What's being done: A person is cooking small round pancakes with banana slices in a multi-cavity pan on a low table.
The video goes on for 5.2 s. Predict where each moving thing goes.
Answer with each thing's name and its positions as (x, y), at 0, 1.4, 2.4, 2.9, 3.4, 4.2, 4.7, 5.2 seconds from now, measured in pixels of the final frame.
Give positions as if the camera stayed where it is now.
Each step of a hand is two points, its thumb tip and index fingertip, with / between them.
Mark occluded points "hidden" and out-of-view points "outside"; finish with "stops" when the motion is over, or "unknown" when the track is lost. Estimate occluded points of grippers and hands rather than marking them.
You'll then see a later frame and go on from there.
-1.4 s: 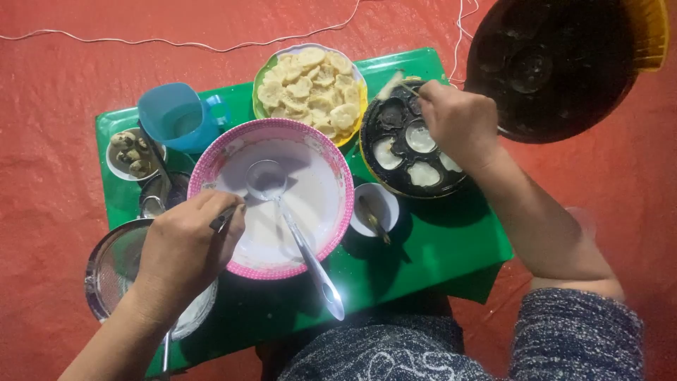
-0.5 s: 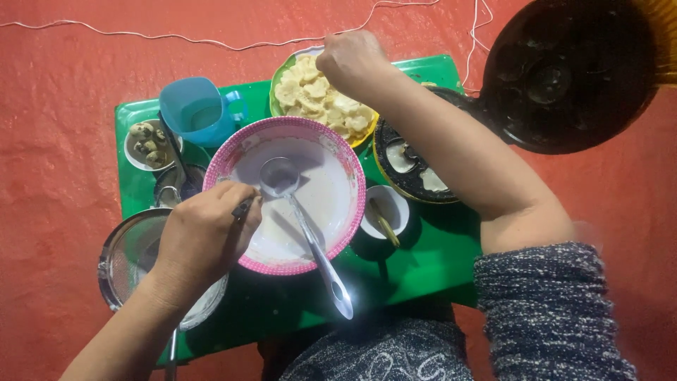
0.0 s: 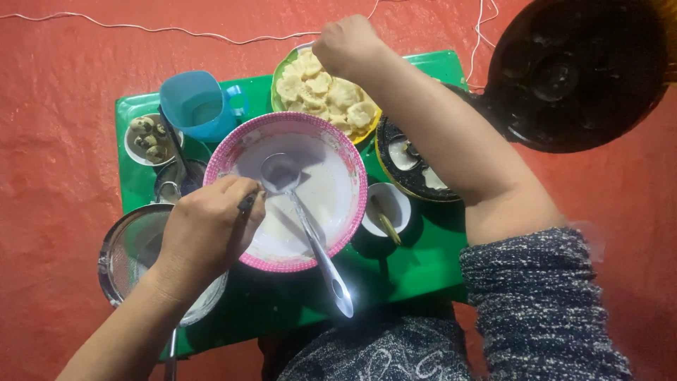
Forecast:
wooden toothpick: hidden hidden (421, 160) (420, 150) (420, 150) (419, 149) (393, 112) hidden
small pale pancake: (402, 155) (402, 155) (402, 155) (402, 155) (402, 155) (404, 146) (370, 112) (315, 90)
right hand: (342, 47)/(344, 65) (438, 149)/(440, 150) (435, 161)/(439, 162) (437, 152)/(438, 152) (438, 151)/(437, 157) (428, 149)/(434, 153) (399, 109)/(413, 116) (339, 67)/(339, 78)

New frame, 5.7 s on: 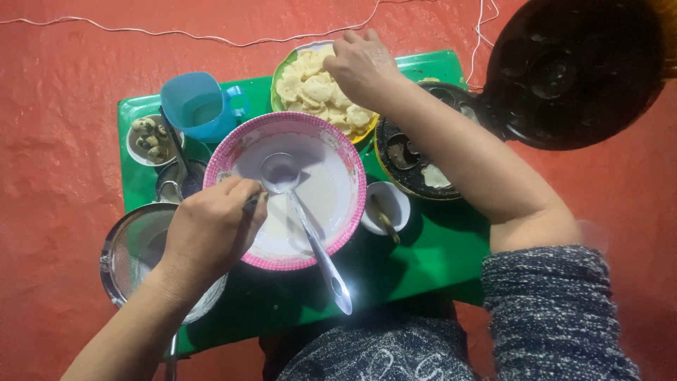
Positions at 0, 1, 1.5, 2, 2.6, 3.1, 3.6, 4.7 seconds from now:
wooden toothpick: hidden (459, 148) (456, 150) (461, 150) (452, 133) (435, 122) hidden (490, 140)
small dark-handled utensil: (252, 202) (237, 198) (236, 198) (241, 199) (239, 200) (242, 201) stops
small round pancake: (437, 137) (437, 137) (437, 137) (437, 137) (438, 132) (421, 119) (352, 71) (341, 66)
right hand: (349, 65)/(346, 72) (485, 146)/(488, 153) (482, 146)/(479, 149) (472, 154)/(473, 157) (466, 141)/(465, 142) (445, 128)/(444, 128) (377, 75)/(376, 73) (526, 152)/(515, 157)

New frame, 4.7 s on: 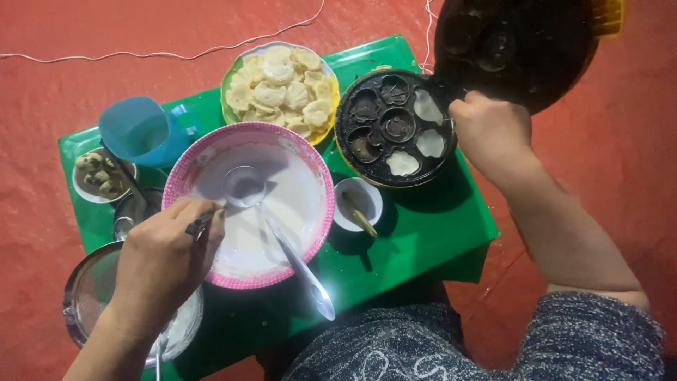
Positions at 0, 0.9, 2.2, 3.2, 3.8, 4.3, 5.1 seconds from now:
wooden toothpick: (446, 120) (445, 122) (446, 127) (429, 96) (448, 125) (446, 118) (445, 106)
small pale oval pancake: (427, 107) (427, 107) (427, 107) (421, 94) (426, 107) stops
right hand: (483, 126)/(472, 132) (458, 133)/(462, 134) (472, 128)/(473, 140) (437, 108)/(440, 106) (463, 136)/(467, 138) (444, 124)/(449, 132) (459, 117)/(464, 129)

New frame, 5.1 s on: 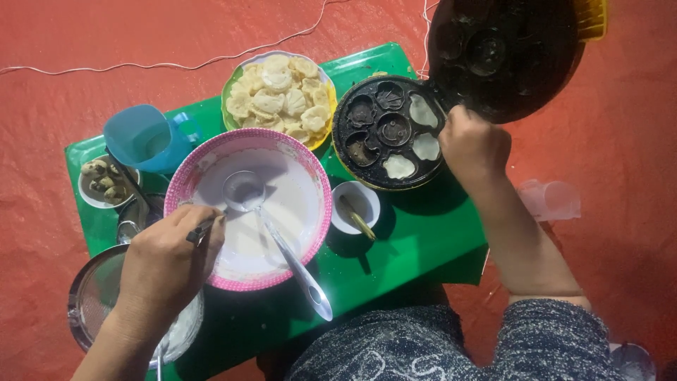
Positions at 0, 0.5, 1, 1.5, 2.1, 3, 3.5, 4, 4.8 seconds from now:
wooden toothpick: (440, 109) (443, 125) (442, 124) (438, 125) (447, 127) (434, 125) (429, 121) (427, 117) (362, 103)
small dark-handled utensil: (200, 231) (199, 230) (201, 230) (202, 232) (200, 235) (208, 233) (209, 234) (210, 236) (215, 238)
small pale oval pancake: (422, 111) (422, 111) (422, 111) (422, 111) (422, 111) (418, 111) (416, 110) (415, 110) (356, 129)
right hand: (455, 120)/(460, 131) (465, 136)/(465, 141) (465, 136)/(464, 143) (454, 137)/(455, 136) (463, 139)/(464, 138) (448, 135)/(449, 136) (439, 128)/(438, 127) (438, 126)/(437, 125) (380, 113)/(378, 106)

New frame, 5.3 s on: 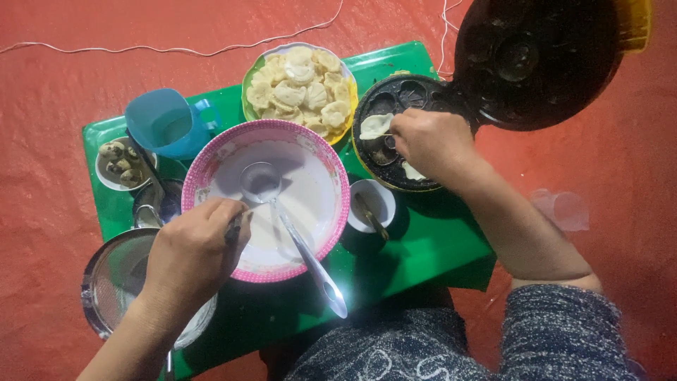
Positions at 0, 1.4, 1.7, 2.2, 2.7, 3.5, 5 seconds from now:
small pale oval pancake: (376, 126) (361, 132) (357, 132) (307, 116) (300, 111) stops
small pale pancake: (450, 149) (450, 149) (450, 149) (450, 149) (450, 149) (450, 149) (460, 132)
right hand: (398, 132)/(397, 131) (380, 132)/(381, 131) (378, 131)/(378, 132) (336, 100)/(333, 95) (341, 108)/(344, 108) (478, 146)/(486, 150) (484, 151)/(483, 150)

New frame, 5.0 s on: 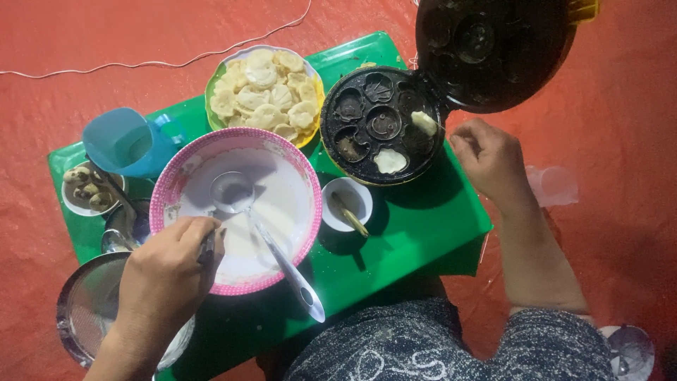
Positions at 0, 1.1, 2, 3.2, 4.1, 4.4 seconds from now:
wooden toothpick: hidden hidden (413, 150) (411, 158) (408, 145) (378, 120)
small dark-handled utensil: (207, 248) (232, 242) stops
small pale pancake: (424, 123) (236, 77) (243, 96) stops
small scalloped pancake: (390, 161) (390, 161) (390, 161) (387, 160) (387, 146) (357, 125)
right hand: (454, 138)/(454, 137) (280, 64)/(282, 73) (435, 144)/(443, 147) (428, 162)/(426, 159) (425, 147)/(418, 140) (393, 126)/(388, 118)

